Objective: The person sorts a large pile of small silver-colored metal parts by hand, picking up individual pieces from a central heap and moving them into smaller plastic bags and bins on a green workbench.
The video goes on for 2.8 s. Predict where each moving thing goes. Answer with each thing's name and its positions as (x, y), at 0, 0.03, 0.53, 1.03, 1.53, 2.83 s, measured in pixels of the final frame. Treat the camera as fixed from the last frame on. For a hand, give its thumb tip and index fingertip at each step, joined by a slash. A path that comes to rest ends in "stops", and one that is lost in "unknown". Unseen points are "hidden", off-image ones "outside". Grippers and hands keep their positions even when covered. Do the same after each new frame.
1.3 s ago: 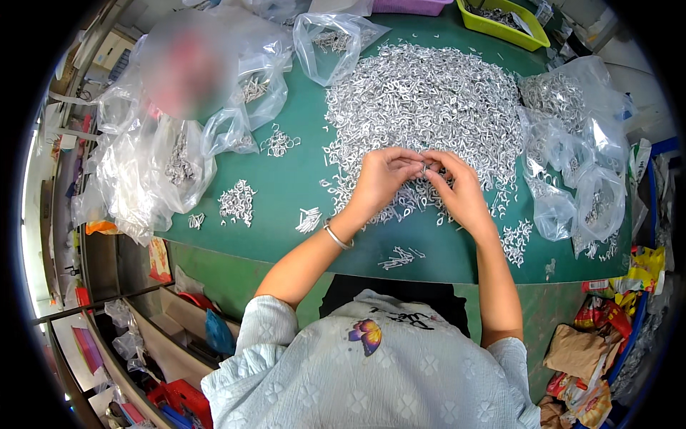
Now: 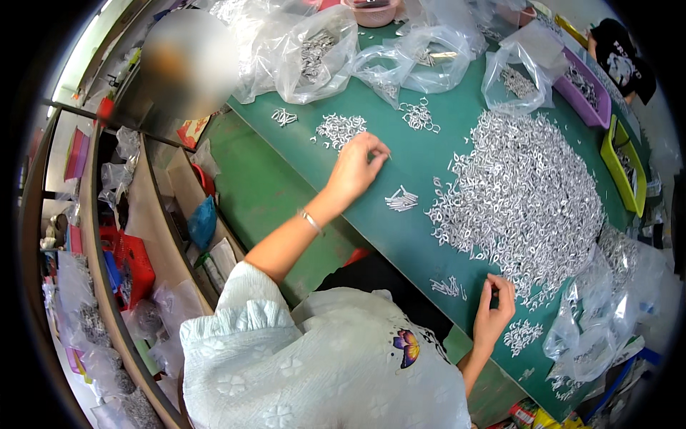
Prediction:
small silver metal part: (388, 158) (387, 149) (411, 118) (395, 144) (289, 114) hidden
left hand: (385, 156)/(386, 151) (385, 149)/(387, 144) (409, 123)/(407, 117) (397, 136)/(395, 136) (285, 117)/(285, 114) (521, 193)/(534, 178)
right hand: (487, 286)/(490, 279) (487, 286)/(490, 280) (496, 293)/(494, 291) (490, 288)/(488, 284) (487, 289)/(484, 286) (543, 207)/(552, 197)

